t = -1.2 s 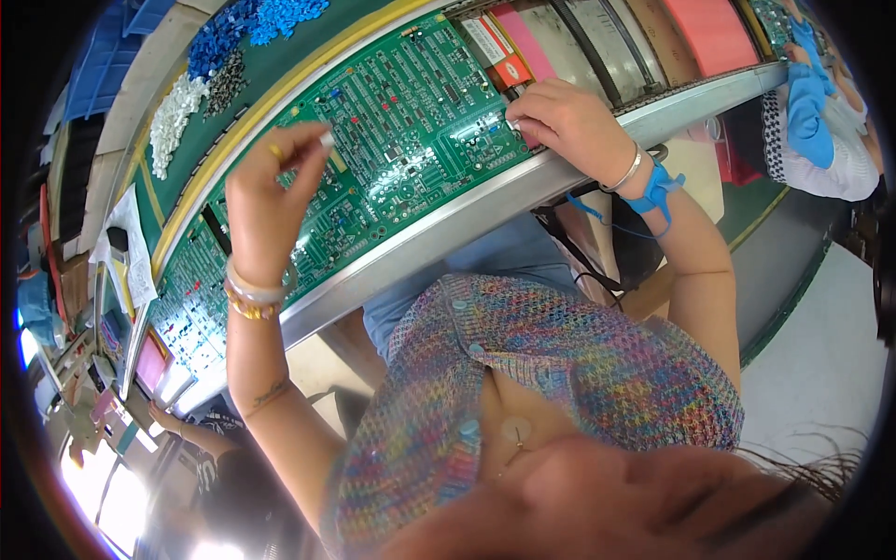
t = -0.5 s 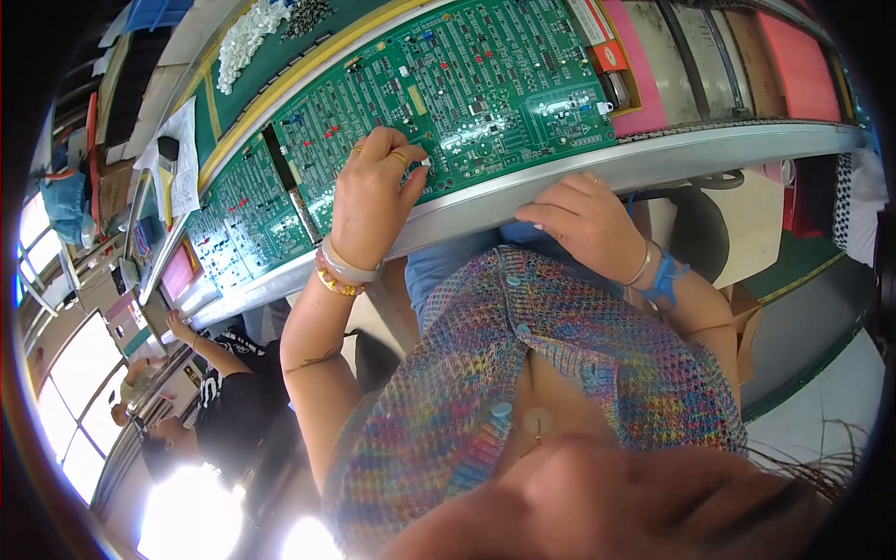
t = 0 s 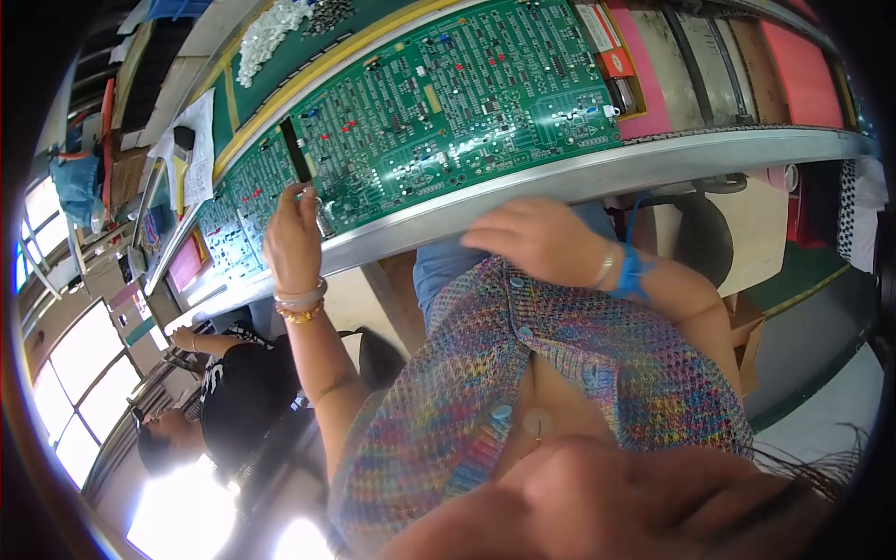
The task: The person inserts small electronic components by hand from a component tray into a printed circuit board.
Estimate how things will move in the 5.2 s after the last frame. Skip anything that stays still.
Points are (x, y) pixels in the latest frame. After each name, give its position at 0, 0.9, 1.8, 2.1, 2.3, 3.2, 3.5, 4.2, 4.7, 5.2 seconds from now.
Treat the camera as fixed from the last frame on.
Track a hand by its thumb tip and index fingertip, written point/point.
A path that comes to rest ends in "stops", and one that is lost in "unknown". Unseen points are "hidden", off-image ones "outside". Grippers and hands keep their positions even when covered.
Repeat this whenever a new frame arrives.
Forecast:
green printed circuit board: (521, 87) (835, 102) stops
green printed circuit board: (370, 143) (772, 69) stops
green printed circuit board: (263, 192) (288, 186) (520, 81) (542, 92) stops
green printed circuit board: (224, 238) (230, 231) (376, 143) (396, 149) stops
small black electronic component: hidden hidden hidden hidden (357, 35) (557, 73) (570, 80) (568, 79) (566, 73) (564, 71)
left hand: (315, 190)/(310, 184) (246, 214)/(231, 208) (349, 200)/(325, 183) (360, 44)/(352, 34) (353, 43)/(351, 35) (534, 71)/(557, 65) (543, 76)/(567, 70) (538, 79)/(568, 70) (531, 79)/(564, 71) (530, 79)/(563, 68)
right hand: (496, 252)/(469, 242) (646, 134)/(641, 110) (538, 199)/(517, 185) (574, 188)/(560, 167) (585, 192)/(576, 162) (574, 197)/(575, 163) (574, 201)/(576, 166) (570, 203)/(574, 170) stops

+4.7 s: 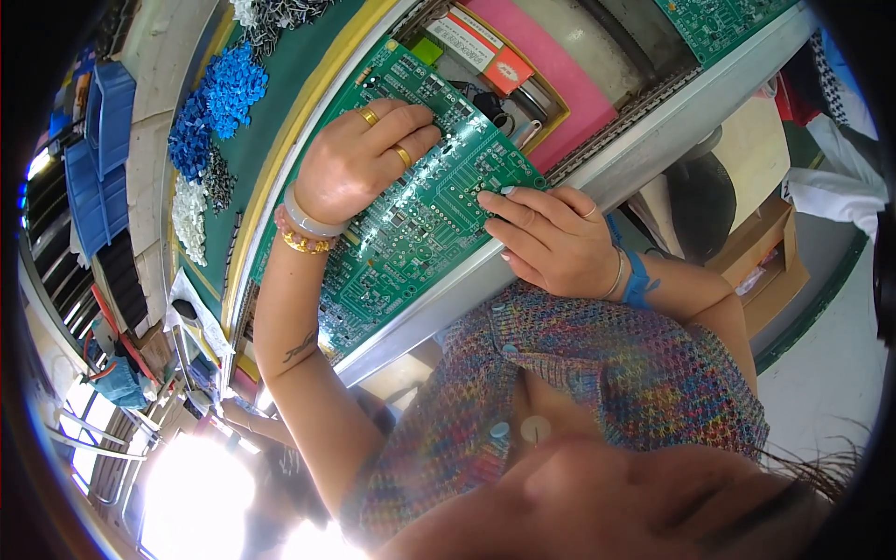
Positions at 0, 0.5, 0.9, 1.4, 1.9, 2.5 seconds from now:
small black electronic component: hidden hidden hidden (249, 198) (343, 237) (361, 233)
left hand: (408, 159)/(434, 131) (408, 158)/(432, 128) (357, 174)/(367, 149) (249, 207)/(242, 203) (332, 260)/(339, 240) (345, 256)/(355, 236)
right hand: (511, 252)/(498, 225) (511, 250)/(500, 225) (521, 246)/(499, 230) (450, 309)/(415, 294) (467, 299)/(436, 282) (470, 297)/(443, 281)

